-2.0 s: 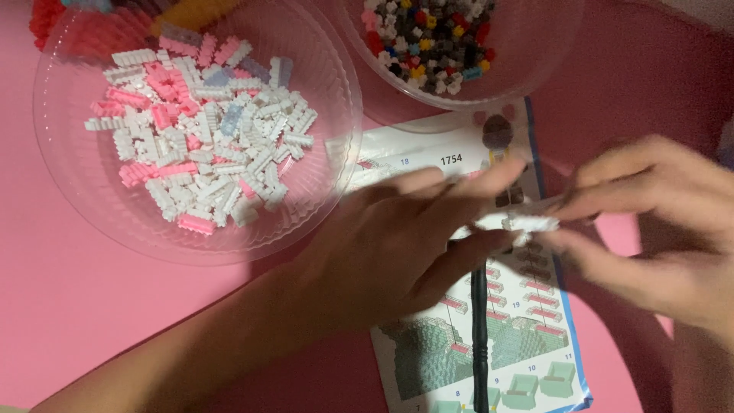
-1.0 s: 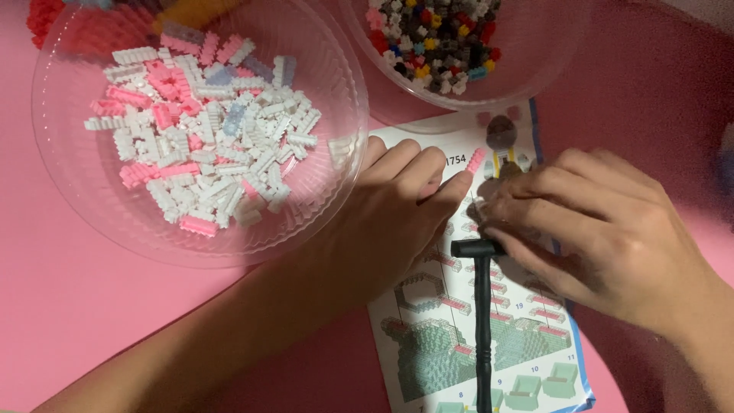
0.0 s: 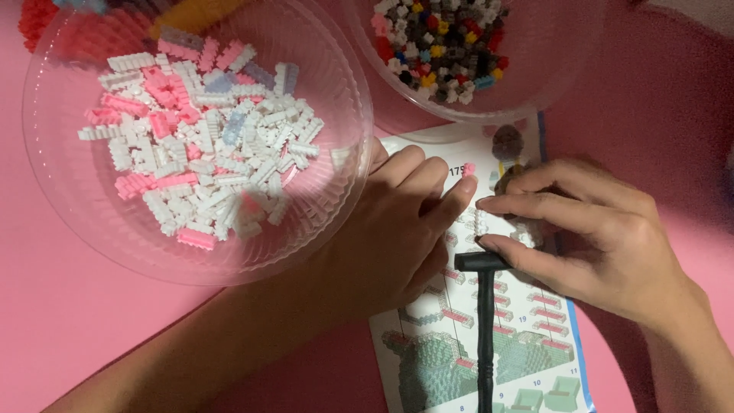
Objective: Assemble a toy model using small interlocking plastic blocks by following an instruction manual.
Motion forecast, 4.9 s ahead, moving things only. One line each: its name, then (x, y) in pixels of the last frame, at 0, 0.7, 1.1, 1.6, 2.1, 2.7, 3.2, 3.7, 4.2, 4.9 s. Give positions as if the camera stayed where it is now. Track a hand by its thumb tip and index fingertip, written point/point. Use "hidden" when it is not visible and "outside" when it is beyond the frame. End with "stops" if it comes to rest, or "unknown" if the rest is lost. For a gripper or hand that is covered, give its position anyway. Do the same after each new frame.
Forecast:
long pink brick: (468, 173) (468, 174) (467, 174) (466, 173) (467, 175) (472, 180) (482, 181) (497, 195) (504, 200) (505, 201)
long white brick: (477, 223) (474, 212) (472, 214) (468, 213) (470, 217) hidden hidden hidden (487, 213) (487, 211)
left hand: (435, 238)/(470, 187) (449, 233)/(474, 182) (449, 230)/(472, 181) (446, 229)/(466, 178) (448, 228)/(472, 180) (444, 240)/(467, 192) (454, 215)/(478, 189) (471, 210)/(462, 209) (472, 211)/(472, 194) (459, 201)/(464, 211)
right hand: (489, 245)/(487, 207) (478, 224)/(484, 193) (475, 223)/(484, 194) (470, 230)/(487, 194) (473, 239)/(483, 204) (465, 218)/(522, 221) (509, 201)/(482, 170) (508, 208)/(501, 187) (499, 222)/(509, 193) (501, 224)/(507, 197)

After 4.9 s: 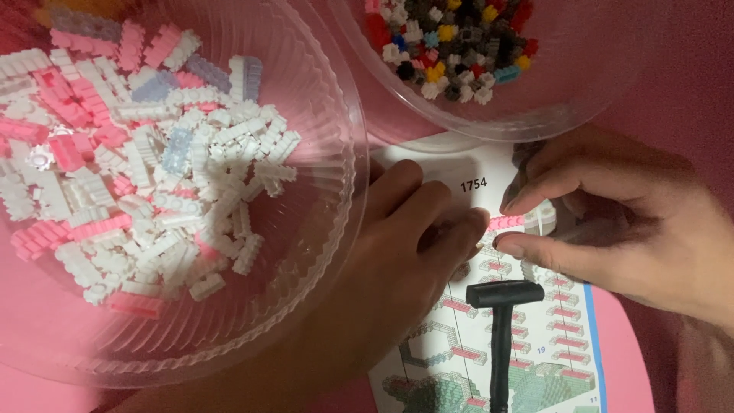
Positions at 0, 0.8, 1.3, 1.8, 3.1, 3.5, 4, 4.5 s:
long pink brick: (506, 223) (476, 227) hidden hidden (490, 245) (487, 247) (476, 247) (473, 253)
long white brick: hidden hidden hidden hidden hidden (579, 341) (515, 245) (482, 231)
left hand: (453, 221)/(459, 239) (481, 248)/(475, 191) (464, 216)/(429, 249) (475, 197)/(459, 220) (474, 232)/(477, 197) (471, 247)/(480, 228) (464, 239)/(474, 203) (435, 240)/(469, 197)
right hand: (500, 245)/(508, 215) (506, 252)/(487, 234) (294, 168)/(316, 157) (282, 106)/(317, 123) (580, 390)/(593, 326) (591, 376)/(574, 321) (531, 279)/(527, 227) (489, 261)/(483, 207)

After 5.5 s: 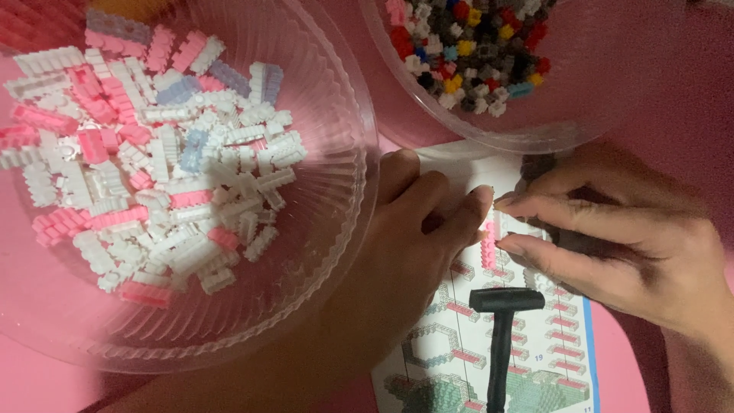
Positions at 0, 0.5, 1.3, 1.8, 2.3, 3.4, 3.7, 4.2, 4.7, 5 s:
long pink brick: (487, 244) (487, 246) (483, 244) (499, 237) (498, 220) hidden hidden (517, 232) (524, 231) (526, 229)
long white brick: (498, 223) (498, 224) (486, 210) hidden hidden hidden hidden hidden hidden hidden
long white brick: hidden hidden hidden hidden hidden hidden hidden (589, 203) (553, 207) (557, 206)
left hand: (476, 221)/(462, 234) (458, 235)/(484, 199) (473, 247)/(456, 225) (494, 225)/(473, 211) (453, 209)/(480, 209) (459, 226)/(458, 243) (442, 231)/(453, 240) (476, 232)/(490, 211) (487, 214)/(498, 209) (469, 203)/(485, 225)
right hand: (508, 248)/(502, 202) (507, 247)/(497, 199) (484, 224)/(499, 220) (507, 222)/(516, 206) (495, 229)/(518, 213) (426, 110)/(465, 92) (261, 151)/(300, 158) (598, 222)/(597, 201) (560, 223)/(555, 198) (553, 227)/(559, 204)

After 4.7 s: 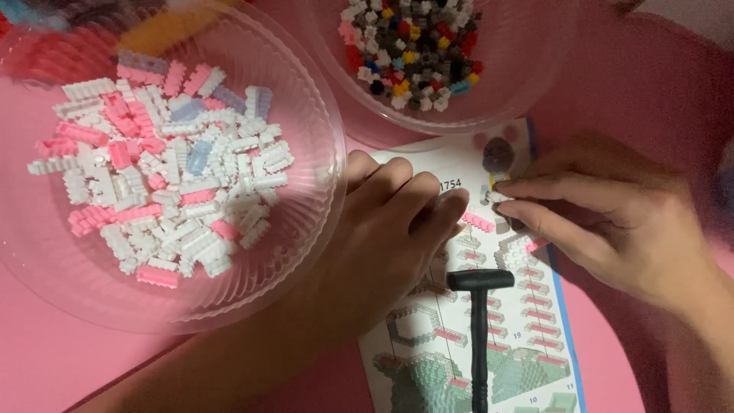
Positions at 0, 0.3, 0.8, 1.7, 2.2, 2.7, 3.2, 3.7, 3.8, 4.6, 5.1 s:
long pink brick: (477, 221) (475, 218) (462, 218) stops
long white brick: (500, 198) (505, 197) (502, 209) (476, 226) (506, 214) (476, 227) (472, 228) stops
left hand: (446, 209)/(451, 203) (426, 199)/(439, 216) (439, 197)/(449, 192) (428, 209)/(444, 190) (431, 215)/(441, 217) (437, 206)/(442, 194) (428, 204)/(439, 193) (430, 206)/(443, 192) (431, 204)/(441, 193) (430, 186)/(433, 192) (423, 201)/(440, 191)
right hand: (507, 212)/(501, 191) (502, 216)/(506, 196) (510, 238)/(494, 190) (474, 248)/(478, 208) (512, 247)/(509, 201) (476, 248)/(479, 209) (472, 249)/(470, 206) (474, 252)/(467, 204) (471, 251)/(470, 207) (476, 253)/(464, 206) (477, 247)/(457, 210)

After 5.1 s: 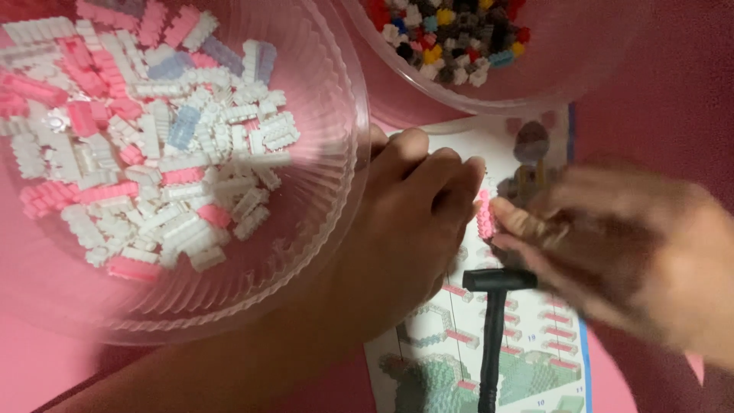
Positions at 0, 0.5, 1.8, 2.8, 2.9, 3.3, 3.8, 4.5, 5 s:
long pink brick: (484, 215) (492, 212) (503, 214) (527, 206) (525, 208) (519, 208) (523, 208) (528, 211) (529, 206)
long white brick: (490, 187) (499, 186) (499, 189) hidden hidden hidden hidden (516, 200) (519, 196)
long white brick: (497, 225) hidden (515, 211) hidden hidden hidden hidden (535, 202) (536, 197)
left hand: (445, 191)/(466, 181) (463, 211)/(485, 176) (503, 209)/(472, 209) (502, 219)/(522, 190) (499, 217)/(517, 191) (503, 203)/(514, 192) (503, 212)/(478, 231) (475, 189)/(466, 241) (478, 192)/(460, 251)
right hand: (503, 246)/(485, 204) (492, 223)/(534, 225) (514, 235)/(538, 207) (521, 207)/(544, 194) (519, 210)/(549, 197) (512, 217)/(557, 191) (530, 227)/(589, 233) (471, 25)/(448, 32) (430, 22)/(415, 32)

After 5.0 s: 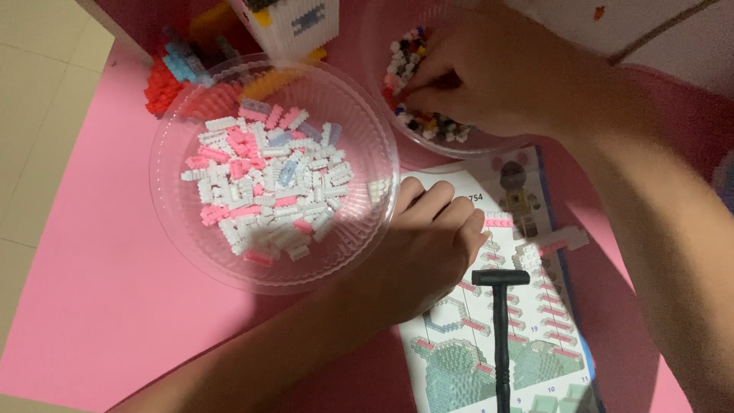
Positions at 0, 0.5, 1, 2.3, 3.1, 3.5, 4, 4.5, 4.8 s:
long pink brick: (498, 223) (501, 222) (498, 215) (503, 209) (499, 203) (497, 204) (500, 208) (506, 215) (513, 218)
long white brick: (490, 216) (493, 215) (490, 207) (494, 200) (491, 196) (489, 196) (493, 201) (498, 207) (504, 209)
long white brick: (502, 216) (507, 215) (504, 208) (509, 201) (505, 196) (502, 196) (504, 201) (510, 208) (520, 211)
tiny white block: hidden hidden (577, 207) (533, 202) (524, 209) (522, 209) (521, 215) (528, 214) (533, 213)
left hand: (460, 215)/(447, 259) (467, 223)/(468, 230) (475, 223)/(460, 229) (482, 204)/(469, 206) (483, 201)/(469, 204) (481, 196)/(464, 214) (486, 204)/(478, 198) (485, 215)/(481, 208) (482, 214)/(484, 213)
right hand: (415, 96)/(406, 102) (422, 103)/(419, 92) (583, 218)/(580, 211) (543, 213)/(532, 195) (525, 223)/(528, 203) (526, 231)/(527, 208) (519, 218)/(534, 214) (517, 220)/(548, 211) (558, 196)/(556, 199)

